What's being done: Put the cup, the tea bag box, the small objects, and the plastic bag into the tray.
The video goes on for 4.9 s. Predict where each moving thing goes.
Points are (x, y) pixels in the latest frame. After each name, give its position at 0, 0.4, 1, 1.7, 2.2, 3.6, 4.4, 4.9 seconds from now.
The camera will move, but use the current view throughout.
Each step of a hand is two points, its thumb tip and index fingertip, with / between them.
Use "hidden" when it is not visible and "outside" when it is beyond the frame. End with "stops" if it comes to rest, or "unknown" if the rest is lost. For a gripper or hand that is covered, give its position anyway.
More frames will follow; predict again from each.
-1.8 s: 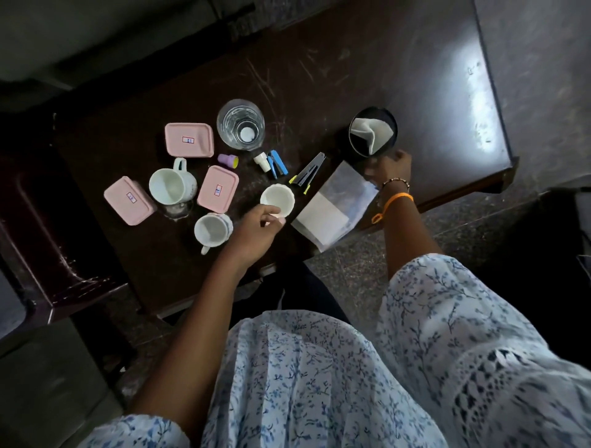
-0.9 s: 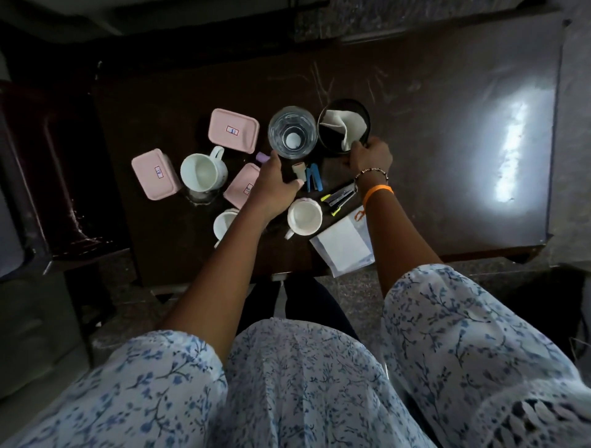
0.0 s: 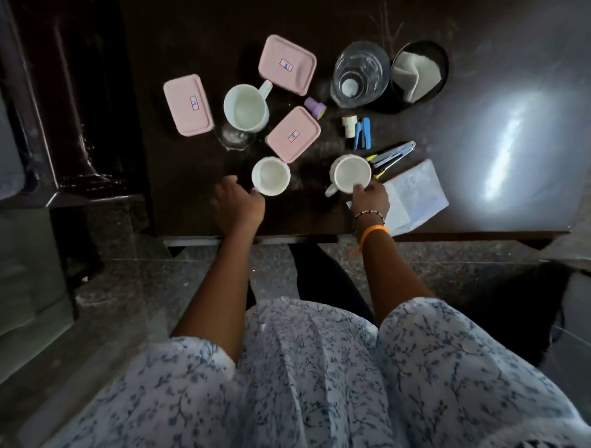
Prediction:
white patterned cup: (351, 174) (336, 176) outside outside outside stops
small white cup: (271, 176) (262, 186) outside outside outside stops
large white mug: (246, 108) (246, 108) (246, 108) (246, 108) (246, 108) (171, 125) outside outside
pink lidded box: (294, 134) (294, 134) (294, 134) (294, 134) (294, 134) (240, 132) outside outside
left hand: (252, 188)/(236, 179) (247, 188)/(237, 189) outside outside outside (162, 144)/(177, 162) outside outside
right hand: (358, 185)/(361, 187) (344, 186)/(348, 190) outside outside (21, 141)/(21, 133) (254, 144)/(258, 152) outside outside

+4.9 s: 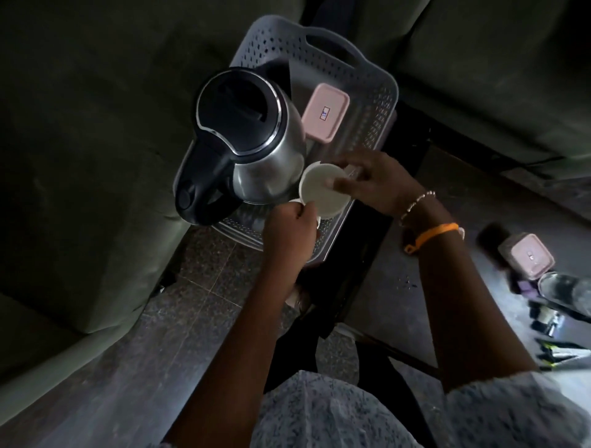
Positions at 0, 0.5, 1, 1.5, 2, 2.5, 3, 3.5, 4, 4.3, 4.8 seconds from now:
large white mug: (325, 189) (354, 135) (350, 139) (349, 138) (342, 142) stops
pink lidded box: (445, 244) (445, 244) (445, 244) (445, 244) (445, 244) (445, 244) (445, 244) (446, 245) (448, 233) (403, 173) (344, 85)
pink lidded box: (530, 256) (530, 256) (530, 256) (530, 256) (530, 256) (530, 256) (530, 256) (533, 255) (519, 247) (463, 220) (432, 190)
left hand: (313, 201)/(312, 225) (340, 184)/(341, 194) (335, 190)/(340, 197) (338, 191)/(341, 196) (328, 189)/(329, 191) (327, 189)/(329, 190) (412, 243)/(420, 248) (434, 255)/(423, 251) (428, 247)/(425, 244) (370, 188)/(369, 178) (317, 87)/(320, 41)
right hand: (331, 179)/(326, 169) (372, 119)/(351, 103) (357, 115)/(336, 100) (362, 118)/(344, 101) (351, 111)/(346, 106) (356, 96)/(344, 83) (437, 264)/(425, 253) (525, 272)/(518, 271) (509, 265)/(512, 272) (466, 239)/(474, 248) (437, 213)/(441, 221)

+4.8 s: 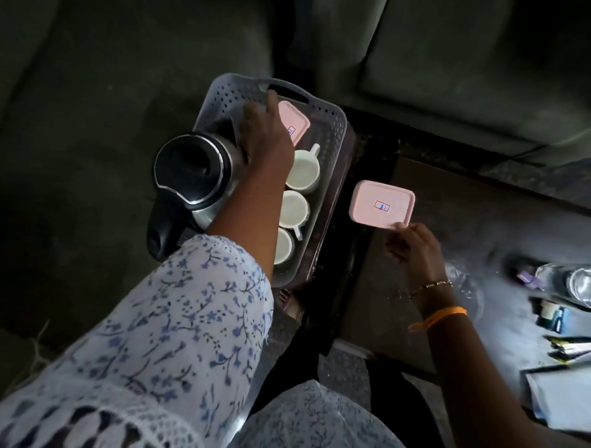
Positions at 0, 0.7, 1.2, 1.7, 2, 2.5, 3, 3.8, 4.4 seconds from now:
pink lidded box: (292, 123) (285, 117) (280, 113) (252, 123) (260, 126) stops
pink lidded box: (382, 205) (327, 108) (315, 117) (309, 124) (306, 124) stops
small purple bottle: (528, 278) (528, 278) (528, 278) (528, 278) (528, 278) (528, 278) (528, 278) (445, 264) (360, 249)
blue clip: (559, 320) (559, 320) (559, 320) (559, 320) (559, 320) (559, 320) (559, 320) (488, 291) (424, 264)
left hand: (268, 129)/(264, 91) (285, 121)/(279, 110) (271, 113)/(268, 100) (288, 135)/(291, 114) (301, 146)/(309, 121) (439, 265)/(454, 257) (525, 318)/(540, 304) (485, 298)/(494, 304) (362, 251)/(382, 249)
right hand: (396, 224)/(397, 232) (344, 120)/(338, 133) (325, 126)/(339, 139) (334, 128)/(341, 125) (328, 132)/(339, 128) (451, 280)/(448, 282) (571, 365)/(564, 349) (544, 331)/(544, 313) (439, 264)/(425, 247)

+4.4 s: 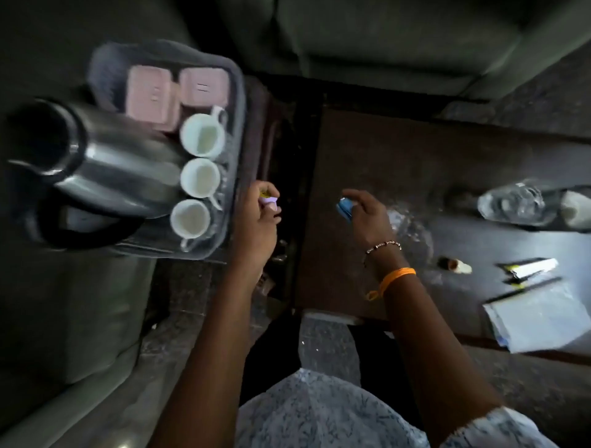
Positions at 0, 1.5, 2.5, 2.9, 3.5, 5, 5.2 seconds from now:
small purple bottle: (269, 202) (197, 107) hidden hidden hidden (175, 124) (175, 124)
blue clip: (345, 208) (224, 120) stops
small bottle with cream cap: (458, 267) hidden hidden (486, 303) (438, 277) (185, 150) (181, 138)
grey and yellow stapler: (530, 271) (530, 271) (530, 271) (530, 271) (492, 258) (170, 71) (170, 71)
left hand: (269, 203)/(281, 194) (194, 155)/(185, 126) (447, 264)/(453, 261) (476, 324)/(499, 308) (431, 276)/(439, 272) (199, 155)/(199, 140) (195, 152)/(185, 133)
right hand: (356, 203)/(343, 190) (183, 103)/(188, 93) (488, 285)/(480, 275) (533, 295)/(536, 271) (480, 262)/(491, 256) (149, 40)/(158, 40) (186, 70)/(173, 75)

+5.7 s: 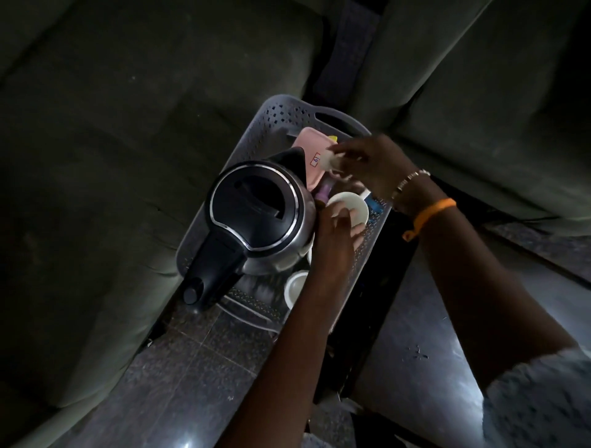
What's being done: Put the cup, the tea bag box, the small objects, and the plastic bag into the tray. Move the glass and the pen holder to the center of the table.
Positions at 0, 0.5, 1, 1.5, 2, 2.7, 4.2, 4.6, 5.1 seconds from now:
clear plastic bag of tissues: outside outside outside outside outside (463, 368) (303, 143) (303, 143) hidden
small bottle with cream cap: (328, 161) (286, 139) hidden hidden hidden hidden hidden hidden hidden
left hand: (343, 209)/(346, 200) (346, 240)/(356, 234) (451, 346)/(473, 352) outside outside/(550, 428) (452, 396)/(446, 368) (357, 270)/(367, 264) (468, 352)/(484, 352) outside
right hand: (333, 161)/(326, 151) (358, 167)/(347, 159) (473, 361)/(461, 348) outside outside (504, 391)/(503, 385) (388, 226)/(378, 215) (500, 360)/(486, 345) outside

